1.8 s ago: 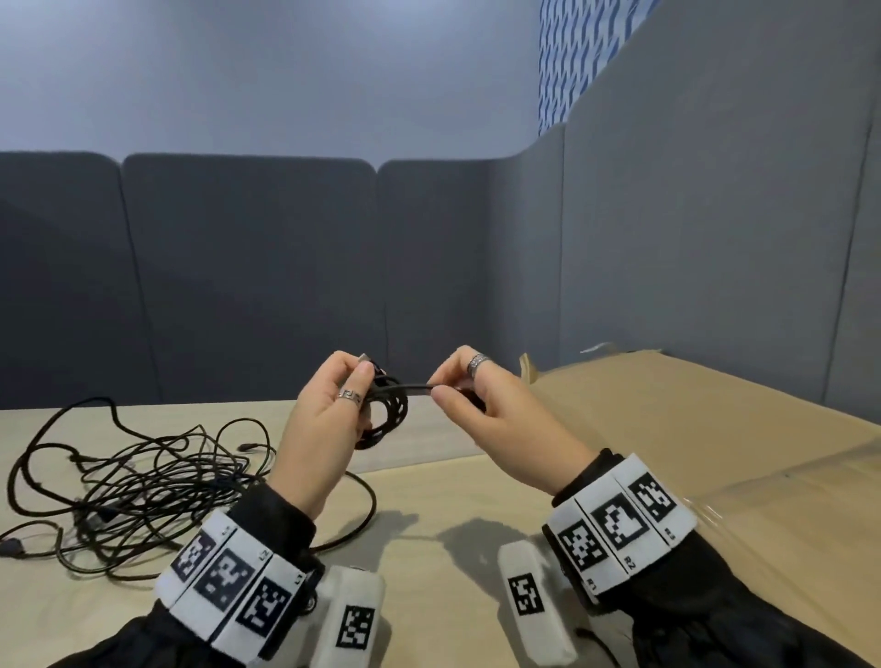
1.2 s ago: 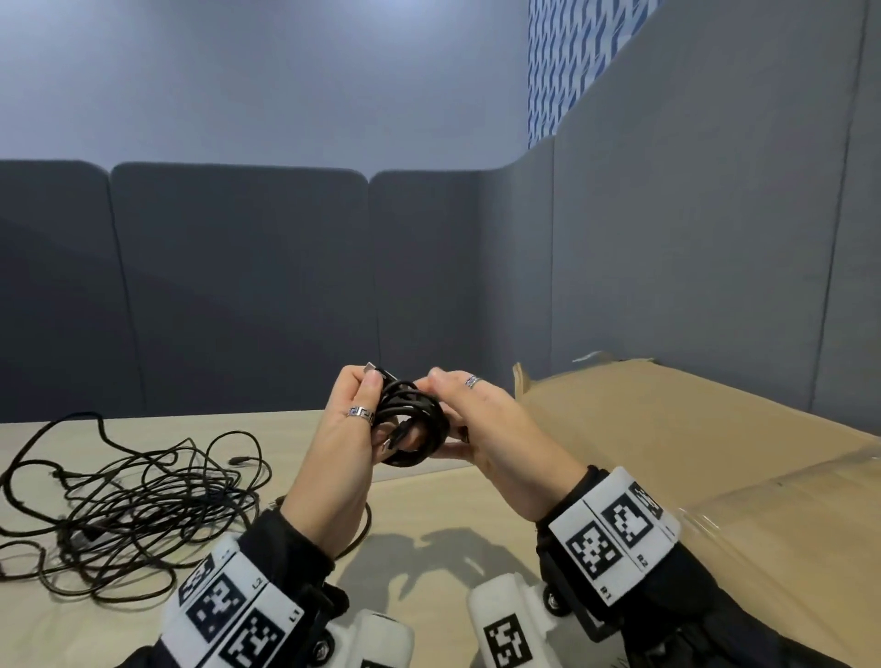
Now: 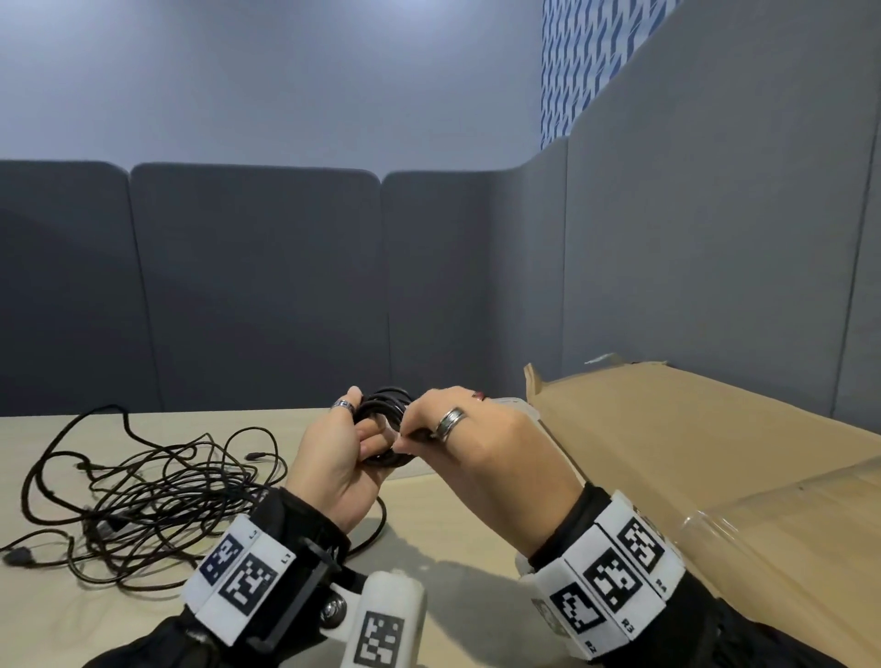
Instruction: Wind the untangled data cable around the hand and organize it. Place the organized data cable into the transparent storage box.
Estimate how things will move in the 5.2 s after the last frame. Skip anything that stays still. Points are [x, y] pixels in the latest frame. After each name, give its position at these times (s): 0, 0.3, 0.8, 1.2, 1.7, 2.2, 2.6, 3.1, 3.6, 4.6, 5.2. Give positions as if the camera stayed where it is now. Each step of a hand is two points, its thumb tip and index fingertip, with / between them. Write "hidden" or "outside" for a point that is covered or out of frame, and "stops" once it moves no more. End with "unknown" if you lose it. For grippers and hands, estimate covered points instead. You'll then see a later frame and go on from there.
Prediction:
short black data cable: [387, 424] [424, 393] [437, 411] [432, 418] [445, 433] [530, 397] [506, 433] [396, 463] [375, 493] [387, 497] [399, 506]
transparent storage box: [461, 438] [461, 438] [461, 438] [461, 438] [461, 438] [458, 440] [480, 471] [442, 489] [442, 478] [455, 473] [470, 477]
left hand: [354, 383]/[363, 401] [406, 367]/[391, 366] [412, 373]/[402, 396] [431, 381]/[415, 391] [412, 383]/[435, 390] [362, 447]/[370, 440] [363, 473]/[386, 478] [384, 499]/[379, 496] [386, 487]/[385, 471] [382, 482]/[374, 495] [390, 488]/[374, 491]
right hand: [400, 427]/[412, 430] [464, 358]/[476, 356] [465, 369]/[465, 374] [436, 403]/[436, 398] [450, 403]/[438, 412] [494, 385]/[485, 386] [468, 403]/[463, 398] [380, 456]/[379, 445] [373, 473]/[370, 471] [401, 458]/[377, 458] [411, 459]/[380, 468]

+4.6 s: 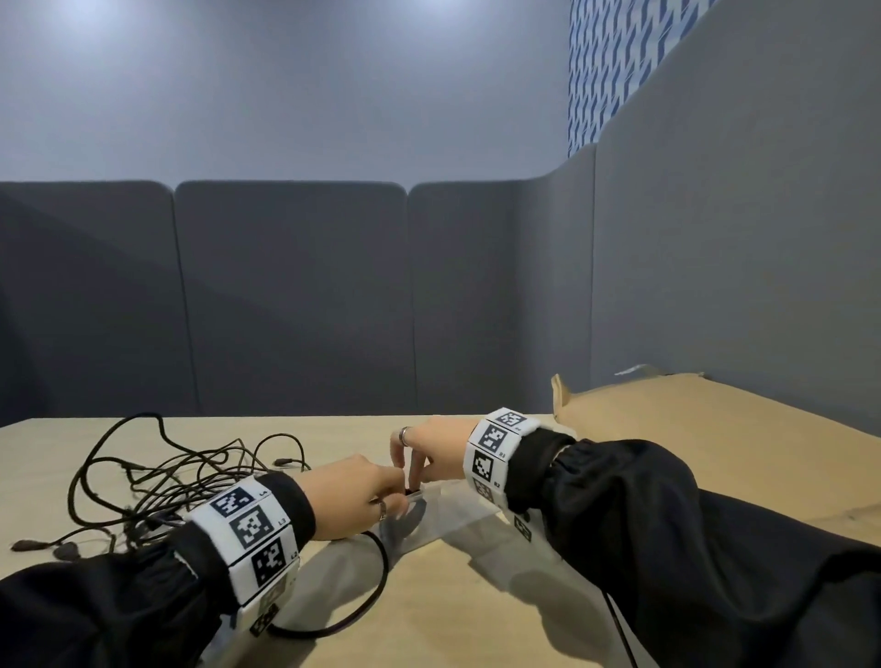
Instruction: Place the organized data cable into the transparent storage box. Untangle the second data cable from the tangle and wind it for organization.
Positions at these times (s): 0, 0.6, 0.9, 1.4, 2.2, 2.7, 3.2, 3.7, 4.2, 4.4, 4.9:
transparent storage box: [475, 489] [486, 493] [489, 484] [497, 457] [494, 471] stops
long black data cable: [380, 585] [380, 585] [380, 585] [380, 585] outside [465, 391] [479, 504] [353, 362] [418, 313] [516, 339] [540, 415]
tangle of black cables: [179, 489] [179, 489] [179, 489] [195, 519] [159, 525] [164, 533] [138, 508] [124, 605] stops
left hand: [403, 494]/[395, 506] [411, 500]/[395, 502] [399, 490]/[395, 473] [272, 617]/[297, 581] [224, 540]/[264, 475] [156, 551]/[198, 471] [304, 514]/[323, 486] [350, 432]/[355, 407] [355, 327]/[373, 328] [321, 358]/[318, 257] [364, 420]/[359, 426]
right hand: [423, 470]/[399, 469] [433, 471]/[402, 480] [428, 490]/[411, 480] [399, 464]/[405, 435] [384, 540]/[410, 545] [738, 206]/[723, 213] [508, 307]/[504, 309] [375, 364]/[387, 391] [481, 261]/[492, 301] [581, 280]/[591, 317] [540, 291]/[542, 346]

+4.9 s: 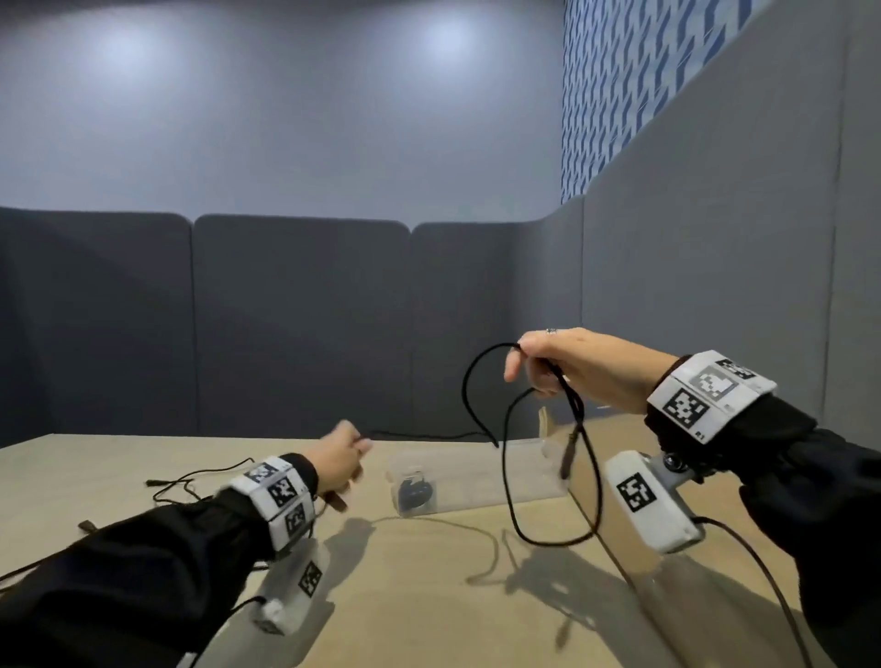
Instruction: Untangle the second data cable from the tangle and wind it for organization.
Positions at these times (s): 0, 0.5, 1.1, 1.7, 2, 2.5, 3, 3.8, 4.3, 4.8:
long black data cable: [502, 434] [475, 434] [509, 396] [523, 287] [534, 345] [505, 515] [536, 506] [480, 455] [523, 424] [447, 455]
left hand: [368, 441]/[364, 446] [423, 325]/[401, 332] [313, 397]/[293, 415] [405, 402]/[414, 423] [378, 418]/[390, 443] [412, 378]/[420, 404] [415, 328]/[451, 316] [445, 329]/[472, 311] [379, 385]/[367, 408] [418, 312]/[432, 283]
right hand: [512, 342]/[511, 383] [436, 371]/[433, 321] [660, 299]/[668, 306] [601, 246]/[599, 276] [663, 282]/[661, 283] [464, 436]/[453, 453] [497, 411]/[483, 408] [458, 466]/[432, 450] [541, 423]/[539, 435] [479, 510]/[447, 501]

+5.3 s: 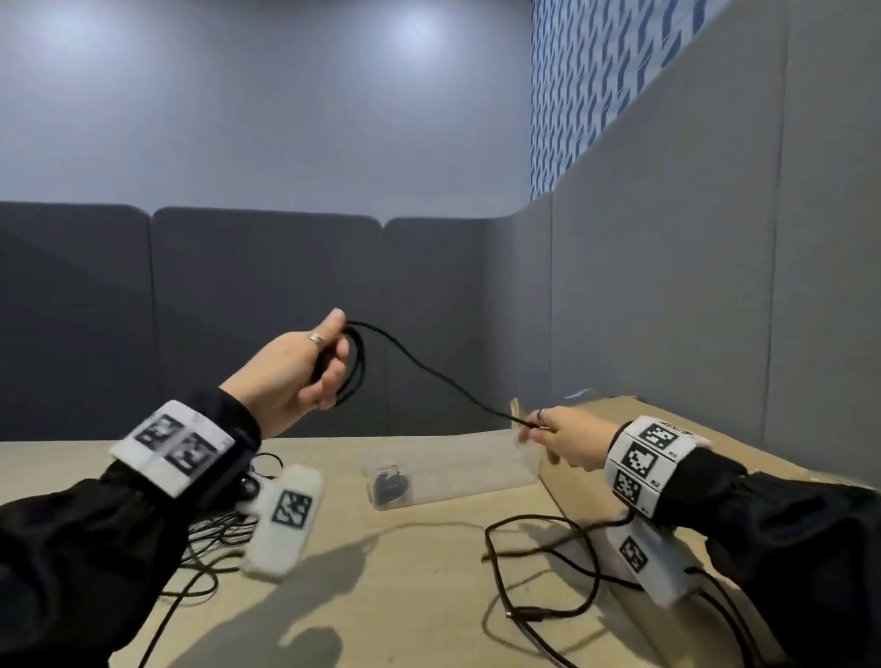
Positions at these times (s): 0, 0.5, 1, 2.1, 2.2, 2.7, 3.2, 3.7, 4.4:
long black data cable: [447, 381] [425, 427] [422, 561] [430, 358] [455, 325] [395, 438] [408, 347] [416, 408] [336, 330]
left hand: [342, 307]/[345, 350] [391, 365]/[426, 383] [381, 335]/[419, 335] [376, 368]/[377, 403] [404, 361]/[405, 422] [390, 349]/[399, 361] [375, 298]/[402, 309] [433, 398]/[428, 437] [300, 292]/[316, 280]
right hand: [519, 435]/[513, 442] [433, 400]/[434, 379] [401, 489]/[401, 424] [456, 360]/[465, 375] [492, 290]/[497, 314] [415, 471]/[395, 489] [473, 366]/[479, 398] [438, 377]/[453, 387] [437, 481]/[448, 500]

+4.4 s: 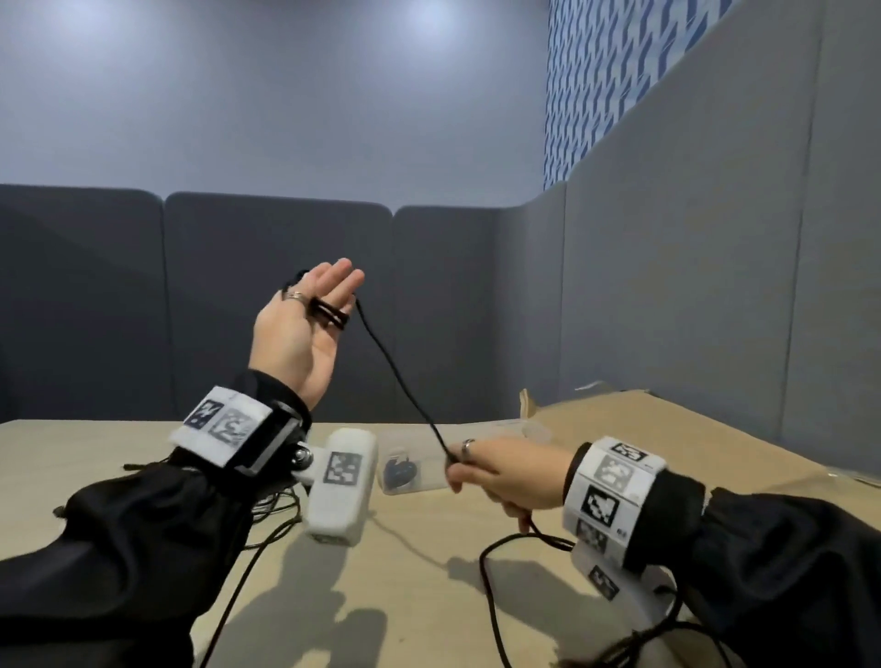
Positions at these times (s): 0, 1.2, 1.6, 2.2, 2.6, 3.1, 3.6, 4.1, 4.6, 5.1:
long black data cable: [351, 314] [379, 369] [374, 373] [397, 282] [373, 382] [385, 396] [398, 363] [428, 413] [371, 347] [328, 338]
left hand: [315, 275]/[331, 263] [339, 338]/[290, 336] [270, 318]/[225, 331] [296, 333]/[253, 365] [340, 352]/[334, 387] [388, 342]/[418, 389] [425, 340]/[432, 331] [449, 363]/[435, 420] [350, 304]/[360, 337] [167, 315]/[181, 306]
right hand: [450, 467]/[460, 486] [494, 464]/[499, 479] [539, 458]/[555, 472] [545, 227]/[536, 234] [526, 392]/[531, 364] [443, 350]/[436, 369] [414, 459]/[411, 473] [464, 376]/[464, 394] [480, 398]/[491, 419] [589, 416]/[599, 401]

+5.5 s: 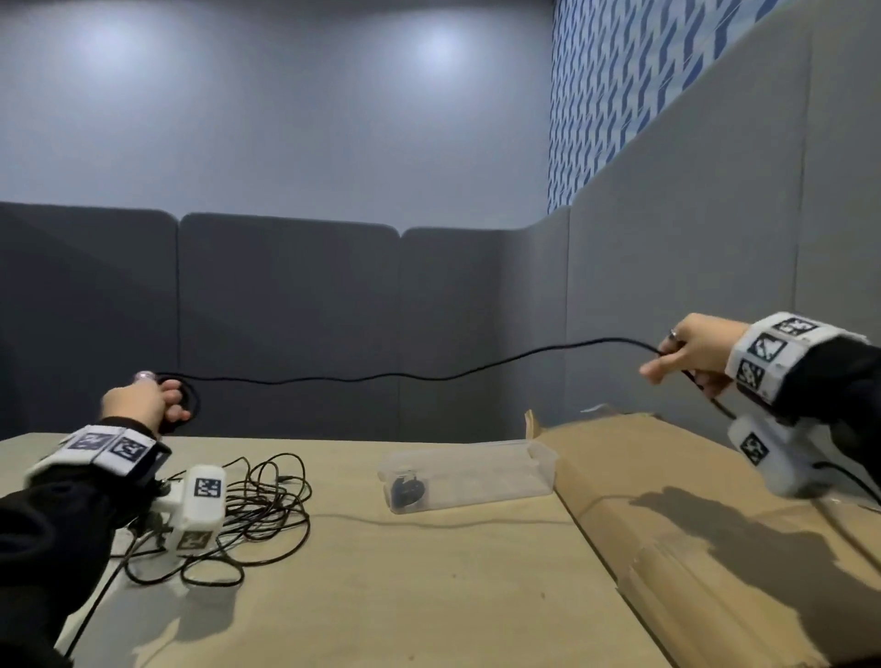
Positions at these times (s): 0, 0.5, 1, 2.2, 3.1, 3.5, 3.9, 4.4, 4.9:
long black data cable: [344, 380] [343, 432] [355, 457] [353, 418] [310, 421] [390, 455] [340, 410] [289, 408] [294, 397]
left hand: [141, 374]/[164, 379] [317, 403]/[332, 428] [338, 424]/[357, 442] [326, 399]/[377, 394] [304, 394]/[315, 385] [393, 416]/[412, 461] [334, 383]/[365, 374] [264, 389]/[287, 378] [271, 374]/[296, 355]
right hand: [642, 380]/[665, 384] [460, 200]/[442, 219] [535, 411]/[538, 379] [443, 363]/[445, 366] [406, 544]/[406, 542] [434, 349]/[437, 353] [407, 501]/[393, 508] [518, 432]/[533, 430] [437, 570]/[443, 588]

